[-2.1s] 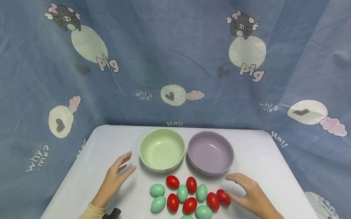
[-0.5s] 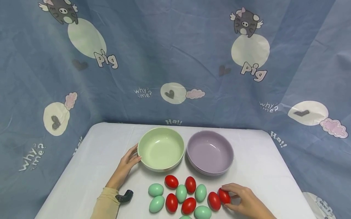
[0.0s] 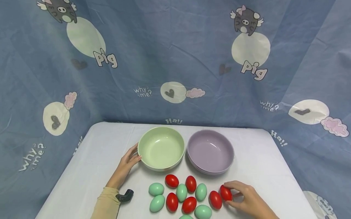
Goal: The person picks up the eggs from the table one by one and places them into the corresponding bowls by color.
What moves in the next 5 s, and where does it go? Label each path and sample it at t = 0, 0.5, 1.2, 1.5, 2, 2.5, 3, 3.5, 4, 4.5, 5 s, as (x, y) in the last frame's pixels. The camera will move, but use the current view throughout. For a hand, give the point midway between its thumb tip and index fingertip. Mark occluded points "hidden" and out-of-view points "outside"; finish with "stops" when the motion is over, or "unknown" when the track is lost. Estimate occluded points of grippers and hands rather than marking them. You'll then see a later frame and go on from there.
red egg: (226, 193) (226, 187) (219, 177) (215, 173) (206, 164) (196, 157) (184, 151) (177, 146) (170, 143) (160, 144) (154, 144)
right hand: (217, 193) (219, 186) (212, 177) (208, 173) (201, 164) (190, 158) (178, 152) (171, 146) (164, 143) (153, 144) (147, 144)

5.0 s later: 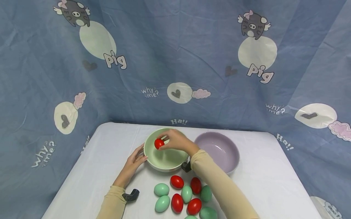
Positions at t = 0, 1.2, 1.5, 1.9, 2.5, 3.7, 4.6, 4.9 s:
right hand: (153, 144) (152, 151) (154, 148) (161, 142) (182, 147) (212, 188) (216, 198) (216, 198)

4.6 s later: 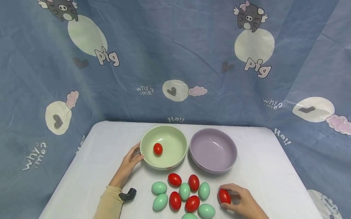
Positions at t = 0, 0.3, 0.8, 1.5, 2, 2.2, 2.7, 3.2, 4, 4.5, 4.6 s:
red egg: (225, 197) (225, 197) (223, 194) (217, 185) (212, 175) (208, 170) (199, 157) (188, 144) (173, 136) (168, 137) (168, 137)
right hand: (214, 195) (214, 195) (213, 193) (208, 182) (203, 174) (200, 170) (191, 157) (180, 144) (165, 135) (160, 137) (160, 137)

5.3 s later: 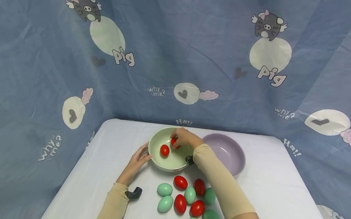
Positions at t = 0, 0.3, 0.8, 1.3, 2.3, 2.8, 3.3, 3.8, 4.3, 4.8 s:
red egg: (180, 204) (180, 204) (180, 204) (180, 204) (180, 204) (181, 204) (179, 207) (180, 206) (181, 202) (181, 189)
right hand: (167, 143) (167, 144) (168, 143) (172, 143) (173, 185) (171, 200) (173, 208) (174, 206) (173, 202) (173, 189)

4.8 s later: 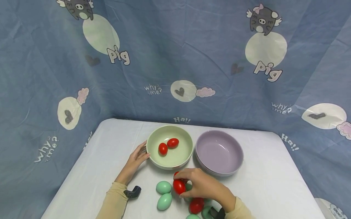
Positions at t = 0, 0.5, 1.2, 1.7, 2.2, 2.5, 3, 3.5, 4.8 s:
red egg: (179, 187) (178, 170) (174, 149) (171, 140) (168, 136) (166, 137) (166, 140) stops
right hand: (172, 187) (171, 170) (167, 148) (164, 139) (160, 136) (158, 137) (159, 143) (159, 141) (183, 160)

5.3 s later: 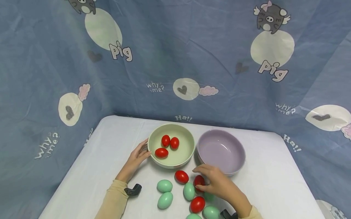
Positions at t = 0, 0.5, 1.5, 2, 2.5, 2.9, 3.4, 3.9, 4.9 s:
red egg: (199, 183) (199, 183) (199, 182) (198, 172) (196, 158) (194, 149) (187, 141) (184, 137) (177, 141)
right hand: (189, 179) (190, 183) (191, 181) (191, 172) (188, 159) (185, 150) (179, 142) (176, 138) (173, 143)

